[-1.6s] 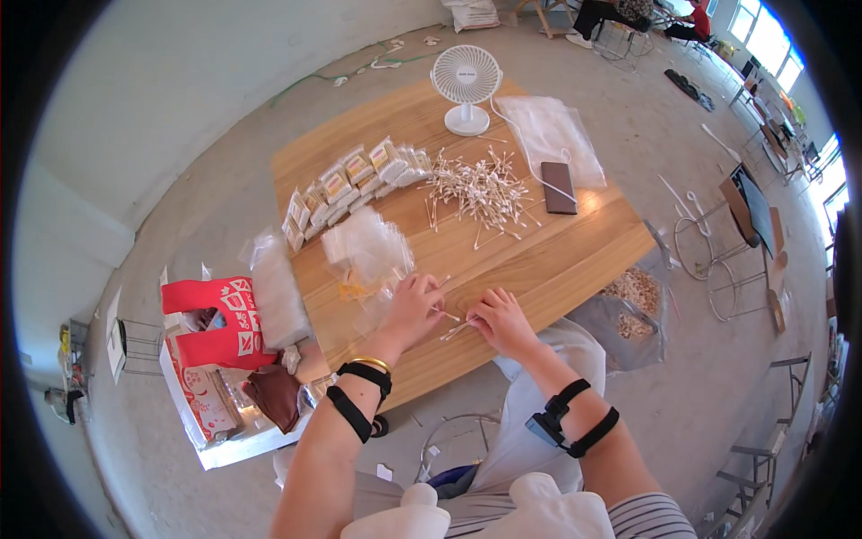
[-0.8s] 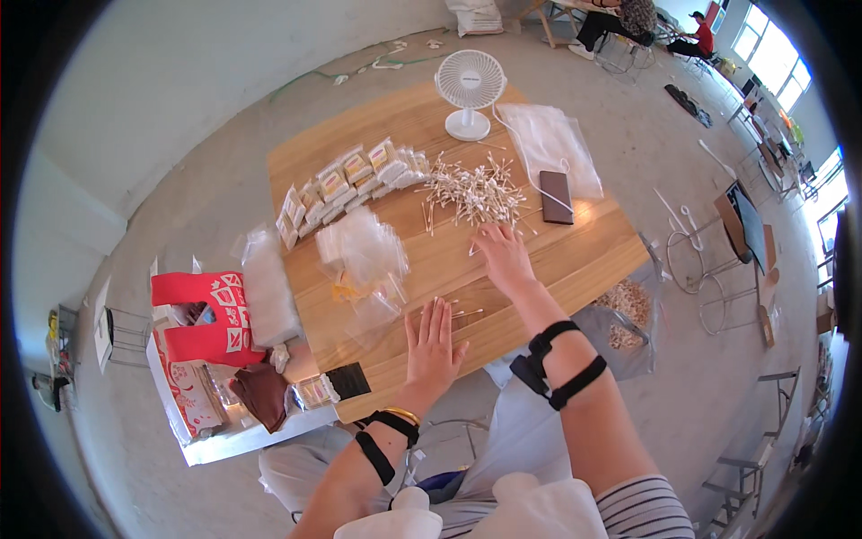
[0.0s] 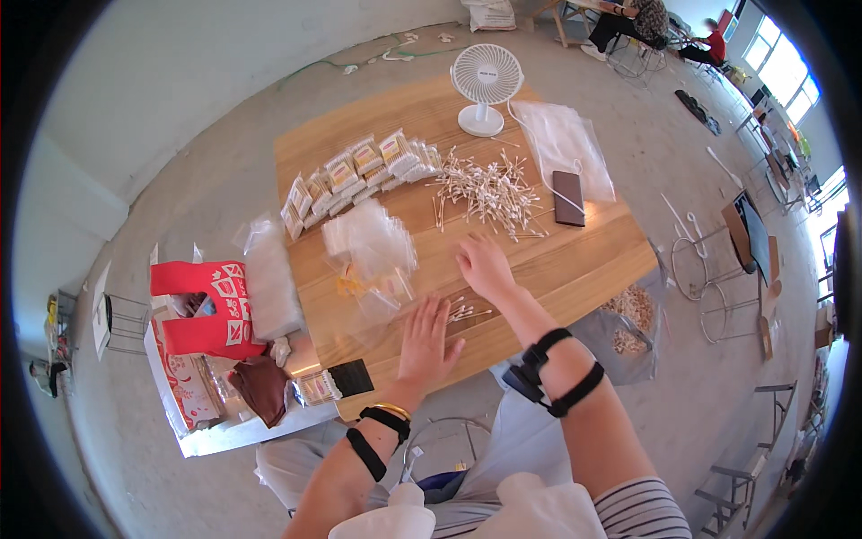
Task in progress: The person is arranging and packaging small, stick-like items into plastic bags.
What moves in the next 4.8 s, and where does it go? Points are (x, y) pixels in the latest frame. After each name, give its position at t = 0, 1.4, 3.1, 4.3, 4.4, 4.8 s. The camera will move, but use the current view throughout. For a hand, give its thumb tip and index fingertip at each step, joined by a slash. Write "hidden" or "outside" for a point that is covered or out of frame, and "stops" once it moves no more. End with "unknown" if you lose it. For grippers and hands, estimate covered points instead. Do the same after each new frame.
bunch of cotton swabs: (463, 313) (442, 323) (448, 330) (453, 333) (453, 333) (445, 335)
left hand: (459, 341)/(446, 301) (447, 351)/(426, 306) (462, 364)/(431, 320) (462, 367)/(443, 326) stops
right hand: (455, 260)/(451, 244) (459, 307)/(449, 301) (475, 311)/(468, 302) (458, 311)/(450, 306) (456, 308)/(446, 299) (448, 311)/(437, 297)

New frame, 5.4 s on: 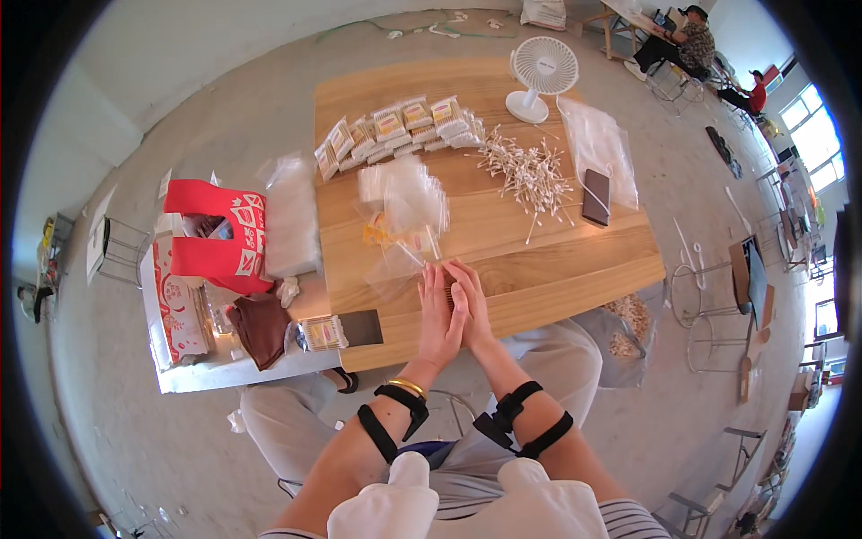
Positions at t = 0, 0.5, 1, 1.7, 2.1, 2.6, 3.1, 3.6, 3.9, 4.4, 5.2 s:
bunch of cotton swabs: (448, 291) (458, 302) (457, 301) (457, 301) (459, 302) (442, 305) (427, 312) (360, 326) (350, 327) (345, 328) hidden
left hand: (463, 303)/(435, 267) (458, 337)/(445, 294) unknown
right hand: (457, 283)/(449, 263) (488, 302)/(480, 281) (494, 298)/(487, 280) (460, 277)/(463, 277) (481, 307)/(483, 278) (446, 323)/(454, 277) (428, 328)/(438, 285) (370, 342)/(371, 301) (354, 345)/(354, 303) (346, 357)/(360, 303) (350, 340)/(348, 308)

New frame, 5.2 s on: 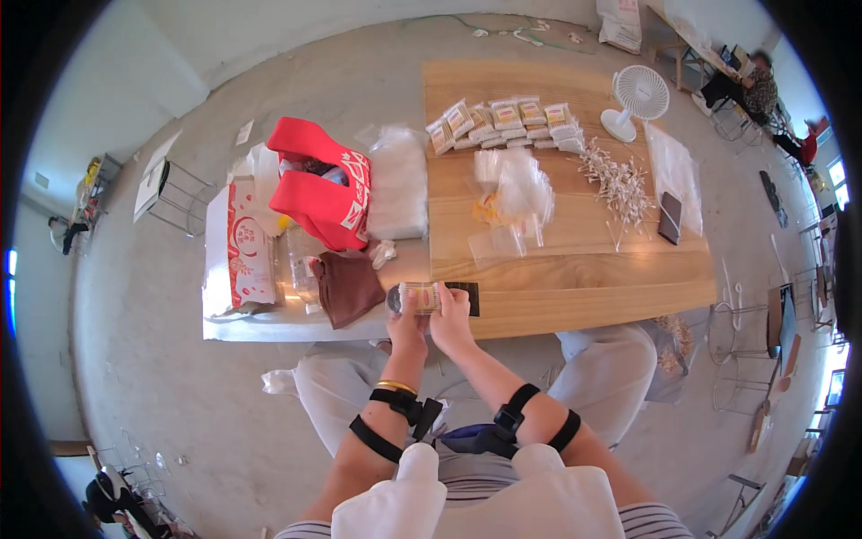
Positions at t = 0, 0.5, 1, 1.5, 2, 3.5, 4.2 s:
small labeled bag of swabs: (418, 298) (411, 295) (406, 297) (403, 297) (404, 296) (354, 295) (417, 306)
left hand: (411, 291)/(411, 289) (417, 291)/(419, 293) (415, 290)/(414, 293) (411, 291)/(414, 294) (411, 292)/(413, 292) (361, 288)/(373, 279) (432, 303)/(454, 279)
right hand: (436, 311)/(439, 281) (441, 318)/(429, 301) (440, 314)/(439, 308) (427, 311)/(424, 298) (430, 299)/(423, 286) (402, 315)/(391, 305) (468, 351)/(464, 329)

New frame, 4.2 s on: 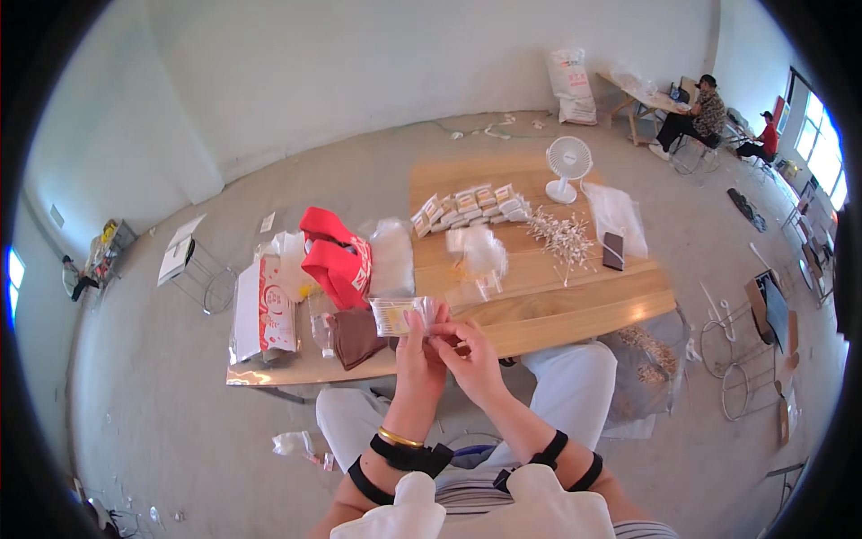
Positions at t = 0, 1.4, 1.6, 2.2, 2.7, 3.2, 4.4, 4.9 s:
small labeled bag of swabs: (401, 317) (552, 370) (549, 376) (549, 346) (546, 350) (541, 352) (523, 347) (508, 340)
left hand: (410, 313)/(426, 304) (560, 370)/(561, 357) (557, 371)/(558, 356) (554, 334)/(551, 323) (539, 334)/(542, 326) (527, 332)/(534, 328) (520, 332)/(524, 325) (502, 330)/(498, 325)
right hand: (437, 344)/(433, 329) (573, 367)/(565, 345) (565, 372)/(555, 349) (573, 331)/(573, 320) (570, 330)/(566, 323) (564, 336)/(561, 328) (538, 335)/(537, 326) (520, 330)/(525, 326)

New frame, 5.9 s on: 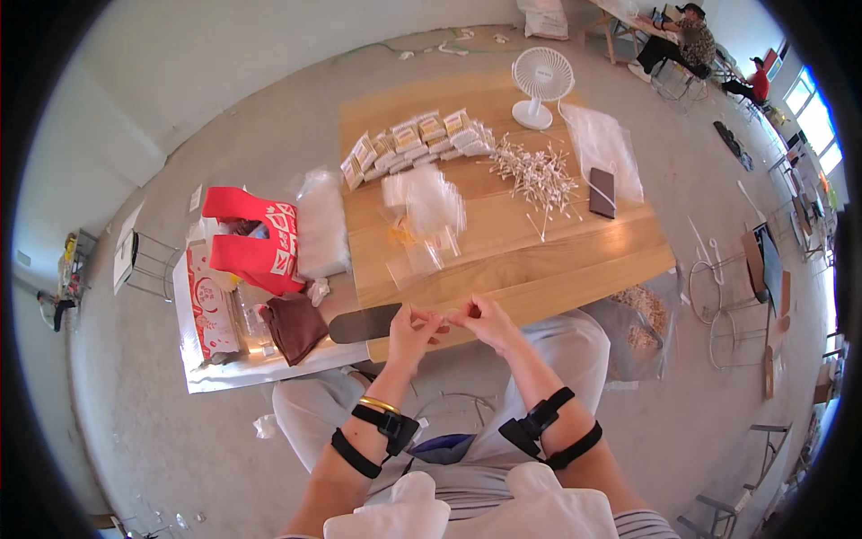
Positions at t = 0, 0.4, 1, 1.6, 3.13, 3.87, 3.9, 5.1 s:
small labeled bag of swabs: (442, 325) (442, 315) (428, 309) (455, 226) (432, 120) stops
empty clear plastic bag: (442, 245) (442, 245) (442, 245) hidden (448, 243) (438, 307) (445, 305) (490, 339)
left hand: (439, 314)/(428, 317) (436, 304)/(427, 304) (447, 325)/(447, 329) (411, 302)/(413, 309) (416, 325)/(409, 320) (426, 320)/(421, 322) (429, 317)/(425, 320) (489, 377)/(507, 329)
right hand: (448, 314)/(465, 314) (446, 309)/(459, 306) (447, 297)/(441, 297) (467, 230)/(466, 230) (431, 267)/(441, 263) (433, 334)/(445, 331) (439, 335)/(450, 332) (486, 353)/(489, 354)

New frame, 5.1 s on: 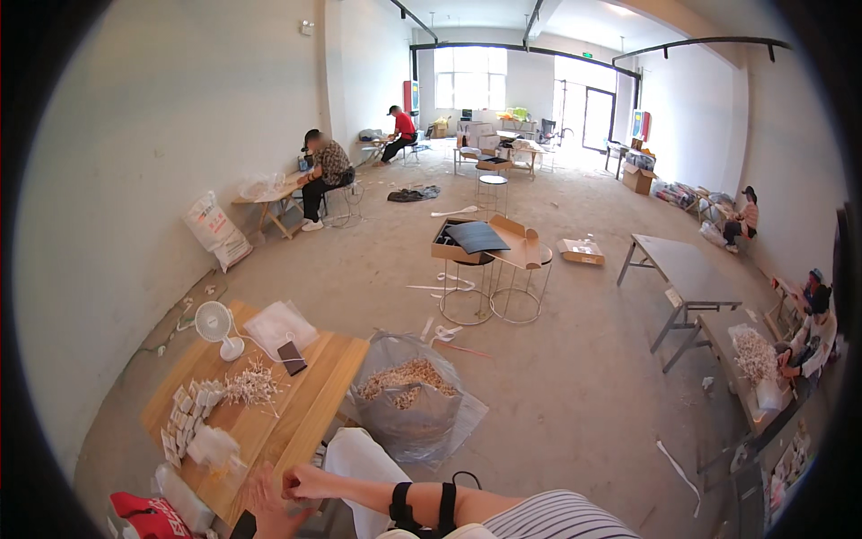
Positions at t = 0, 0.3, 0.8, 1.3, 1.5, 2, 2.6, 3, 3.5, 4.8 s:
empty clear plastic bag: (273, 485) (279, 487) (284, 495) (276, 527) outside outside outside outside hidden outside
left hand: (304, 506)/(269, 472) (313, 511)/(281, 479) (314, 512)/(280, 489) (299, 531)/(267, 518) outside outside outside/(239, 536) outside/(237, 531) outside/(233, 521) (303, 487)/(279, 468)
right hand: (285, 494)/(291, 495) (287, 497)/(293, 498) (290, 494)/(296, 500) (305, 508)/(308, 513) (315, 506)/(321, 511) (309, 517)/(314, 522) (312, 521)/(317, 525) (309, 523)/(314, 527) (290, 428)/(290, 409) (279, 408)/(281, 401)

